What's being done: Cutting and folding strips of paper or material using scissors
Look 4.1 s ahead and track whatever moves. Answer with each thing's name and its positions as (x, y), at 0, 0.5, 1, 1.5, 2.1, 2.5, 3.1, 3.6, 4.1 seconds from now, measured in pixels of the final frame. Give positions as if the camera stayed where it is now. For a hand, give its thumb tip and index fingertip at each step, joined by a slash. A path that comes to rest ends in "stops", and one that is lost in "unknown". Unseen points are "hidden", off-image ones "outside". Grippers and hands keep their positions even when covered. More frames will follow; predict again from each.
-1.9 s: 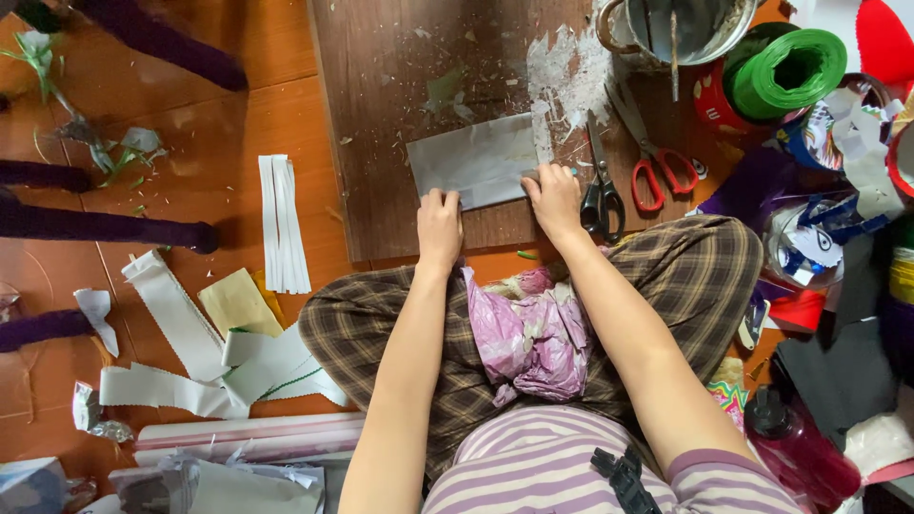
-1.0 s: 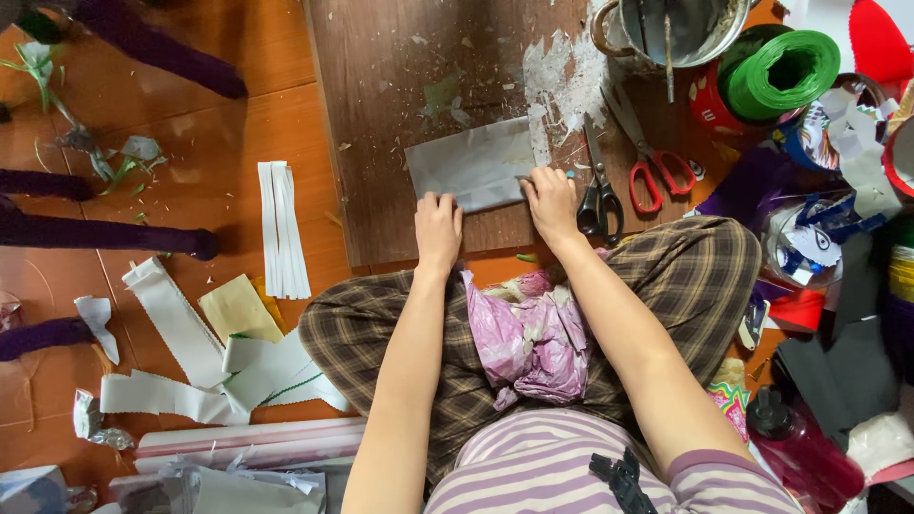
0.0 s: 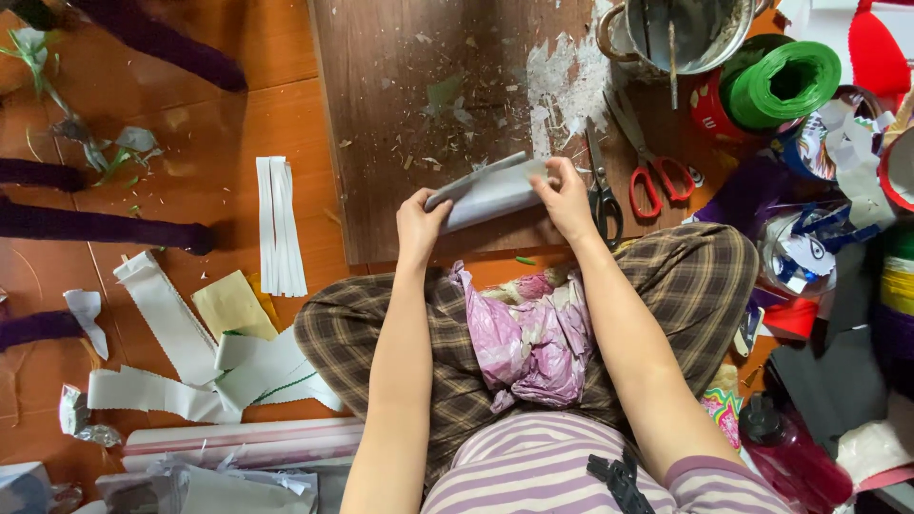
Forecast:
grey folded paper sheet: (487, 191) (481, 196) (480, 197) (481, 198) (480, 197) (466, 190) (478, 182) (475, 182) (473, 197)
left hand: (451, 205)/(446, 199) (445, 209)/(434, 208) (479, 220)/(479, 187) (489, 218)/(475, 185) (483, 224)/(469, 187) (435, 234)/(436, 190) (439, 216)/(450, 191) (466, 206)/(474, 197) (428, 217)/(426, 215)
right hand: (528, 180)/(539, 162) (525, 183)/(529, 150) (519, 179)/(524, 149) (519, 179)/(522, 150) (506, 235)/(496, 206) (516, 196)/(509, 180) (521, 186)/(520, 182) (523, 194)/(526, 190) (524, 193)/(524, 185)

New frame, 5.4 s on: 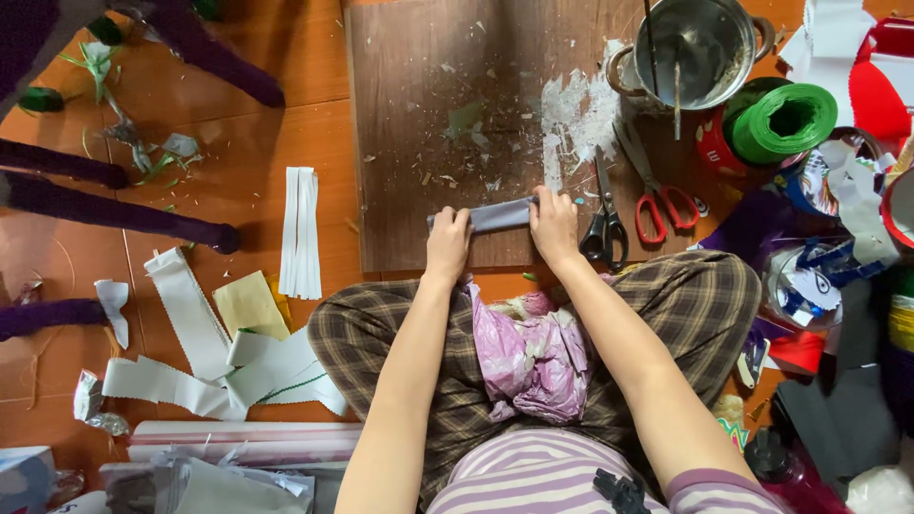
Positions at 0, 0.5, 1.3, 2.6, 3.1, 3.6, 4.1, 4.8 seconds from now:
grey folded paper sheet: (488, 217) (482, 213) (475, 202) (437, 212) (378, 210) (367, 212) (365, 214) (363, 205)
red-handled scissors: (653, 188) (653, 188) (653, 188) (653, 188) (653, 188) (653, 188) (657, 173) (512, 297)
black scissors: (606, 210) (606, 210) (606, 210) (606, 210) (599, 199) (579, 189) (609, 194) (609, 194)
left hand: (473, 230)/(468, 215) (473, 218)/(474, 202) (427, 209)/(430, 197) (477, 206)/(477, 211) (427, 207)/(427, 208) (415, 206)/(412, 203) (418, 209)/(414, 208) (417, 203)/(411, 196)
right hand: (529, 207)/(532, 192) (505, 206)/(504, 203) (471, 238)/(462, 201) (484, 249)/(480, 234) (597, 213)/(612, 188) (583, 220)/(593, 186) (660, 203)/(682, 171) (516, 284)/(520, 275)

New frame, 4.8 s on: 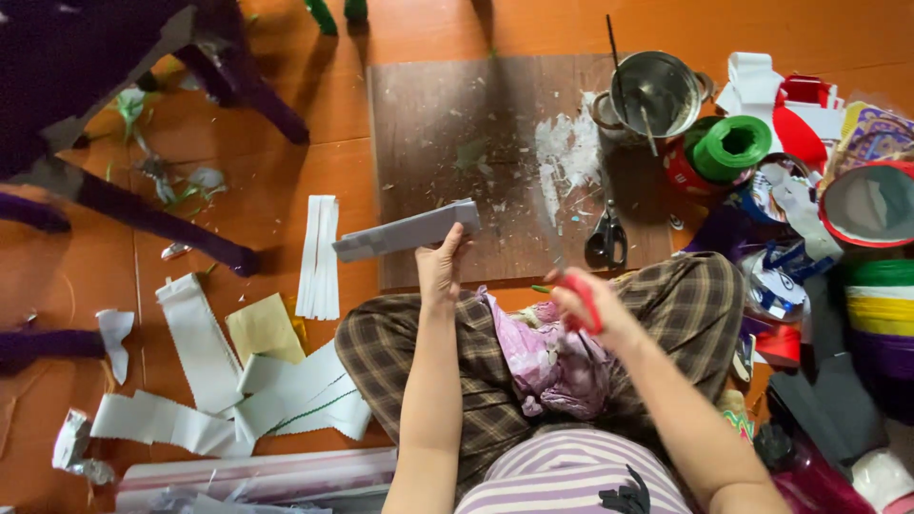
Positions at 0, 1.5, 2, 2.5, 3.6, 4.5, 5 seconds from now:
grey folded paper sheet: (407, 230) (425, 239) (427, 216) (455, 183) (464, 220) (457, 231) (463, 231)
red-handled scissors: (566, 274) (490, 280) (490, 282) (488, 285) (504, 294) (490, 291) (490, 293)
left hand: (457, 224)/(448, 223) (485, 238)/(474, 237) (480, 235)/(475, 242) (481, 239)/(472, 239) (453, 228)/(459, 229) (473, 240)/(472, 245) (480, 245)/(473, 252)
right hand: (551, 287)/(550, 282) (483, 304)/(480, 291) (478, 306)/(474, 295) (481, 303)/(475, 297) (511, 316)/(515, 304) (479, 299)/(474, 298) (489, 311)/(484, 306)

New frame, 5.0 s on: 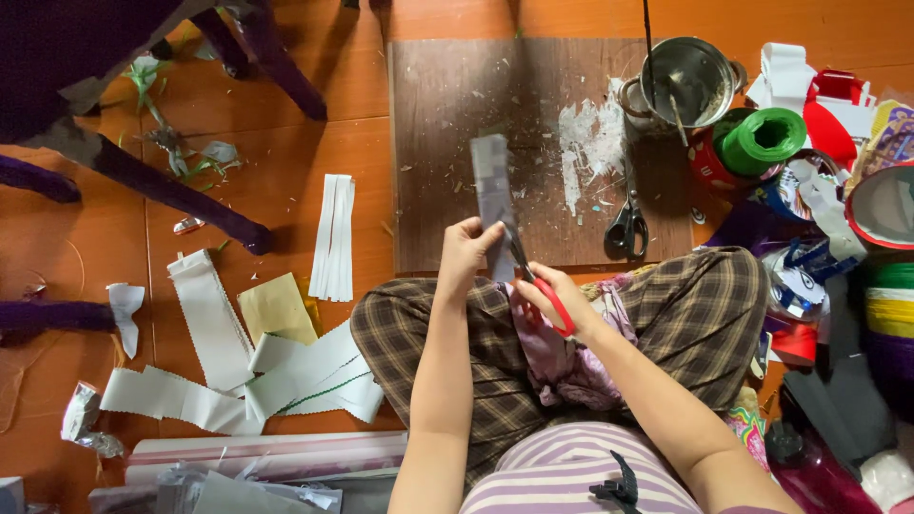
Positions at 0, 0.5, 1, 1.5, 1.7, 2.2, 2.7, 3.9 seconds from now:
grey folded paper sheet: (496, 208) (503, 220) (510, 235) (499, 221) (491, 225) (511, 252) (514, 261) (500, 278)
left hand: (512, 223)/(504, 231) (509, 234)/(504, 231) (511, 223)/(502, 231) (496, 207)/(492, 212) (493, 209)/(489, 212) (516, 238)/(509, 239) (505, 220)/(499, 221) (500, 220)/(505, 232)
right hand: (518, 292)/(512, 286) (528, 283)/(522, 284) (507, 283)/(516, 266) (520, 285)/(515, 271) (532, 290)/(523, 273) (541, 290)/(529, 277) (530, 288)/(516, 267) (529, 291)/(522, 283)

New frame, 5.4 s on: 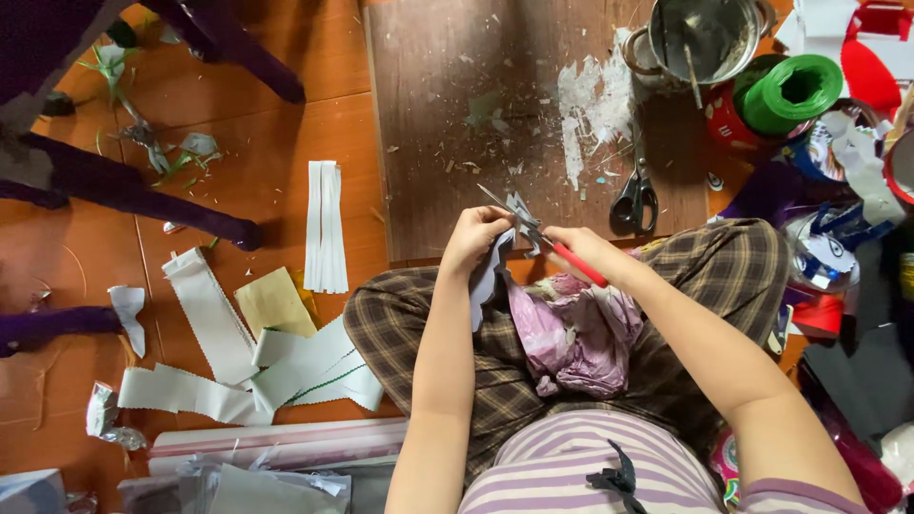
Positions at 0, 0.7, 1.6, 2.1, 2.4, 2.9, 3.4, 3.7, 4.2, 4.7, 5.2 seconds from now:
grey folded paper sheet: (487, 271) (472, 253) (465, 254) (460, 255) (450, 255) (469, 251) (462, 274) (462, 276) (459, 274) (432, 261) (425, 257)
red-handled scissors: (540, 237) (594, 158) (570, 161) (570, 161) (570, 161) (570, 161) (578, 147) (576, 150) (532, 181) (552, 241) (526, 272)
grey paper offcut: (524, 223) (524, 220) (561, 203) (280, 148) (116, 147) stops
left hand: (511, 222)/(514, 218) (450, 189)/(451, 189) (455, 210)/(447, 193) (445, 213)/(438, 195) (416, 205)/(422, 200) (484, 258)/(487, 252) (474, 272)/(466, 267) (470, 275)/(463, 273) (466, 272)/(459, 270) (438, 260)/(427, 253) (428, 257)/(419, 254)
right hand: (550, 262)/(547, 250) (576, 185)/(590, 163) (565, 213)/(556, 183) (241, 174)/(243, 124) (256, 215)/(236, 175) (513, 271)/(505, 271) (589, 192)/(602, 179) (598, 187)/(600, 163) (564, 221)/(565, 187) (560, 289)/(547, 268) (542, 317)/(523, 301)

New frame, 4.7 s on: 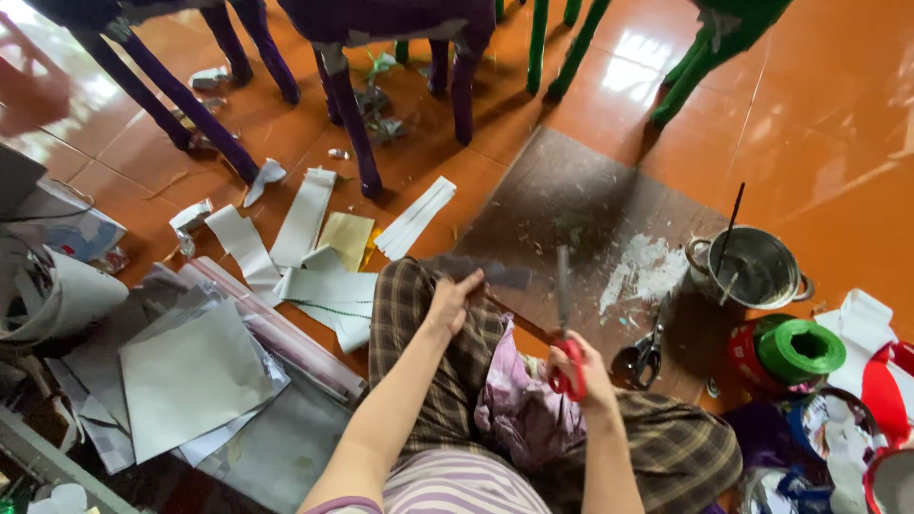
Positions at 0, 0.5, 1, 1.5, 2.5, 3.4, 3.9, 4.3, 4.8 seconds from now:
grey folded paper sheet: (478, 271) (482, 250) (516, 280) (522, 283) (524, 271) (523, 271) (526, 268) stops
red-handled scissors: (566, 331) (532, 334) (529, 330) (533, 326) (534, 324) (531, 329) (535, 330) (537, 328) (540, 324)
left hand: (484, 270)/(478, 267) (485, 248)/(478, 248) (525, 283)/(518, 281) (533, 287)/(525, 287) (535, 283)/(527, 276) (523, 281)/(521, 275) (524, 282)/(524, 284) (505, 244)/(501, 239) (502, 247)/(496, 247)
right hand: (549, 348)/(550, 329) (523, 350)/(518, 336) (516, 339)/(521, 320) (517, 335)/(520, 323) (521, 336)/(518, 321) (520, 335)/(518, 323) (527, 336)/(526, 332) (526, 342)/(532, 338) (525, 329)/(528, 319)

